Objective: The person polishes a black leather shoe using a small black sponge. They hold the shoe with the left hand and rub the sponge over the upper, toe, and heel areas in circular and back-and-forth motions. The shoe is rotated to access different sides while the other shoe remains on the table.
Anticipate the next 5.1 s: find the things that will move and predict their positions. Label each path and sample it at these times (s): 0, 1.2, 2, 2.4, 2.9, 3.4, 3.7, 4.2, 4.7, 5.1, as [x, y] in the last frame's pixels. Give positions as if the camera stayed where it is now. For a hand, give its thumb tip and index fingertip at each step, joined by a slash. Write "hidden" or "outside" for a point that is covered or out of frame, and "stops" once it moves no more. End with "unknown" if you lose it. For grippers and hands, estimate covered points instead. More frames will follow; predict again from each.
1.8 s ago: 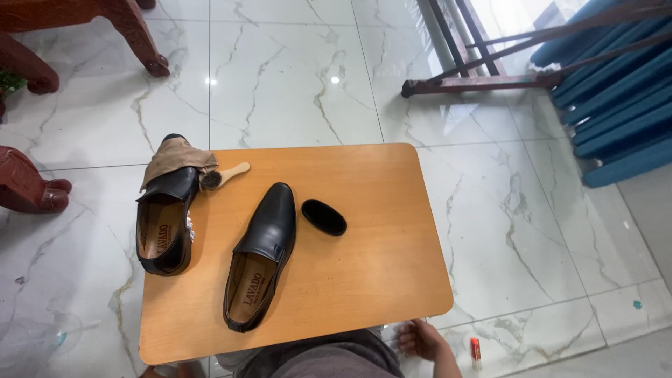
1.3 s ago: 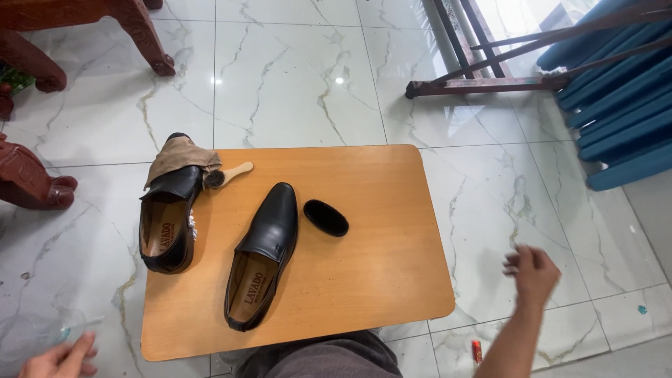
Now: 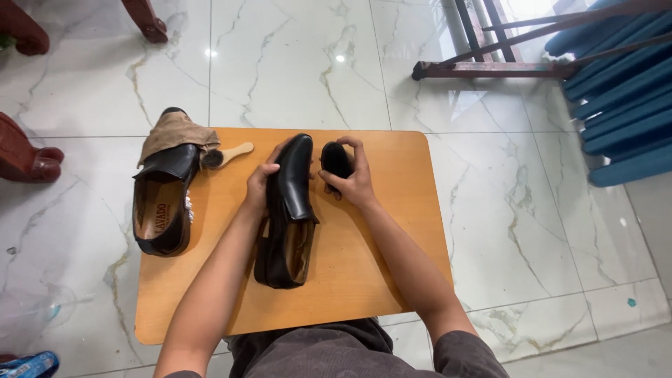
small black oval sponge: [336, 161] [316, 165] [323, 155] [312, 173] [310, 172] [309, 177] [317, 164] [306, 189] [315, 165] [315, 165]
right hand: [320, 174]/[338, 143] [307, 180]/[324, 147] [310, 176]/[324, 144] [305, 192]/[316, 154] [308, 187]/[311, 153] [305, 195]/[311, 158] [310, 188]/[315, 152] [304, 203]/[300, 165] [314, 187]/[310, 150] [309, 189]/[310, 151]

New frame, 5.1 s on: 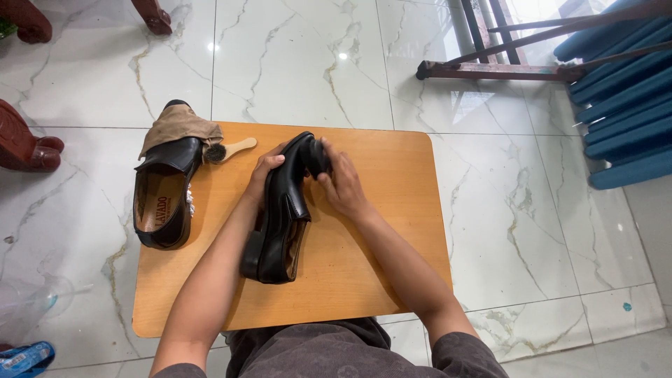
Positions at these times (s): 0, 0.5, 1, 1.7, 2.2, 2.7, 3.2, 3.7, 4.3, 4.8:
small black oval sponge: [317, 159] [306, 180] [319, 155] [322, 155] [308, 172] [318, 159] [313, 176] [315, 167] [310, 174] [317, 163]
right hand: [312, 183]/[315, 144] [303, 195]/[307, 156] [311, 174]/[321, 139] [312, 170]/[321, 138] [306, 183]/[313, 151] [311, 173]/[318, 143] [303, 190]/[309, 153] [306, 183]/[318, 147] stops

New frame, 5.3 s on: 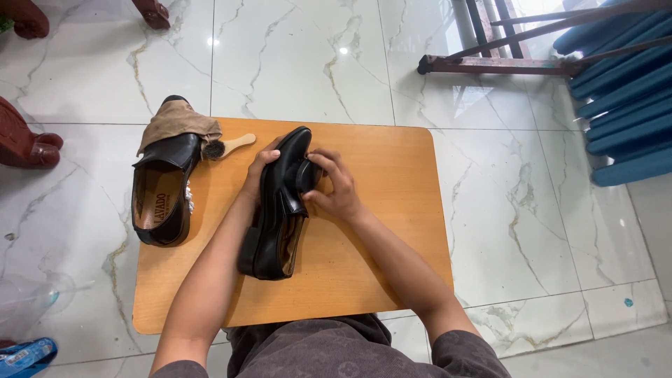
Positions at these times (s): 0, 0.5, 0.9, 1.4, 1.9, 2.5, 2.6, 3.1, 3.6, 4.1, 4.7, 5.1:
black leather loafer: [276, 205] [277, 204] [277, 204] [286, 212] stops
small black oval sponge: [308, 175] [317, 159] [312, 166] [319, 164] [308, 175] [275, 232] [282, 209] [267, 260] [281, 228] [265, 268] [279, 221] [272, 245]
left hand: [276, 153]/[295, 133] [279, 153]/[297, 135] [280, 152]/[296, 136] [295, 161]/[308, 141] stops
right hand: [299, 191]/[309, 149] [307, 180]/[316, 143] [302, 185]/[316, 144] [312, 181]/[325, 140] [289, 202]/[288, 164] [267, 247]/[258, 217] [270, 241]/[262, 209] [275, 277]/[255, 246] [278, 262]/[266, 227] [274, 290]/[255, 257] [275, 259]/[257, 224] [281, 278]/[257, 243]

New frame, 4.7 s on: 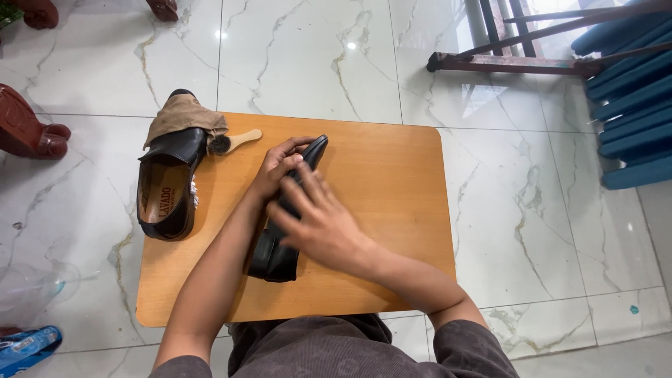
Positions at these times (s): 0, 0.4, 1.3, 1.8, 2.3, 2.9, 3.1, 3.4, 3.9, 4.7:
small black oval sponge: [287, 215] [279, 240] [297, 198] [290, 225] [319, 175] [328, 157] [321, 183] [330, 155] [324, 171] [331, 151]
left hand: [300, 159]/[315, 139] [302, 157]/[317, 138] [297, 155]/[310, 136] [291, 162]/[304, 143] [295, 163]/[307, 140] [303, 148]/[316, 132] stops
right hand: [281, 253]/[265, 218] [287, 273]/[264, 237] [296, 234]/[283, 193] [302, 257]/[278, 222] [294, 214]/[290, 172] [327, 172]/[326, 143] [318, 193]/[318, 160] [329, 170]/[325, 145] [322, 180]/[318, 154] [331, 162]/[334, 153]

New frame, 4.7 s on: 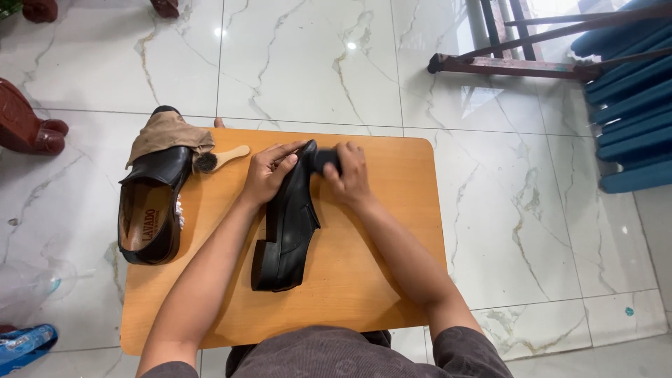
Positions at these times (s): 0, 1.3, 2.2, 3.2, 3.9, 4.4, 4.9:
small black oval sponge: [326, 161] [306, 185] [323, 149] [318, 157] [316, 162] [304, 192] [315, 161]
left hand: [295, 158]/[306, 142] [286, 162]/[306, 139] [284, 165]/[305, 145] [274, 152]/[281, 159] [281, 160]/[295, 157] [289, 159]/[303, 150] [285, 159]/[298, 149]
right hand: [325, 172]/[328, 162] [308, 196]/[310, 166] [324, 167]/[327, 152] [319, 172]/[320, 153] [316, 178]/[317, 163] [304, 199]/[306, 174] [317, 179]/[317, 165]

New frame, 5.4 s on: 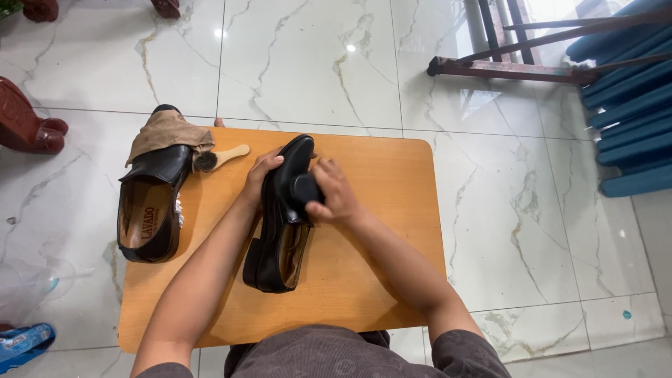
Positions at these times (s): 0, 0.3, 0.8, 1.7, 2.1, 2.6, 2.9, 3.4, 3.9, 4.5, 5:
black leather loafer: [280, 215] [280, 214] [284, 212] [285, 208] [279, 195] [278, 190] [301, 197] [299, 189] [290, 175] [291, 183] [291, 184]
small black oval sponge: [306, 191] [303, 185] [318, 162] [320, 158] [305, 180] [307, 168] [329, 145] [342, 140] [287, 187] [285, 205] [266, 245]
left hand: [292, 151]/[306, 137] [289, 149]/[299, 138] [279, 152]/[295, 153] [288, 167]/[291, 142] [269, 154]/[266, 128] [266, 150]/[259, 122] [290, 153]/[285, 135] [285, 180]/[301, 141] [284, 163]/[291, 136] [291, 172]/[302, 147] [291, 170]/[301, 148]
right hand: [302, 204]/[310, 175] [300, 198]/[309, 174] [314, 177]/[325, 162] [319, 175]/[318, 138] [312, 192]/[301, 154] [313, 182]/[307, 147] [339, 153]/[335, 125] [351, 148]/[345, 120] [286, 203]/[276, 171] [267, 222]/[265, 194] [263, 261]/[250, 241]

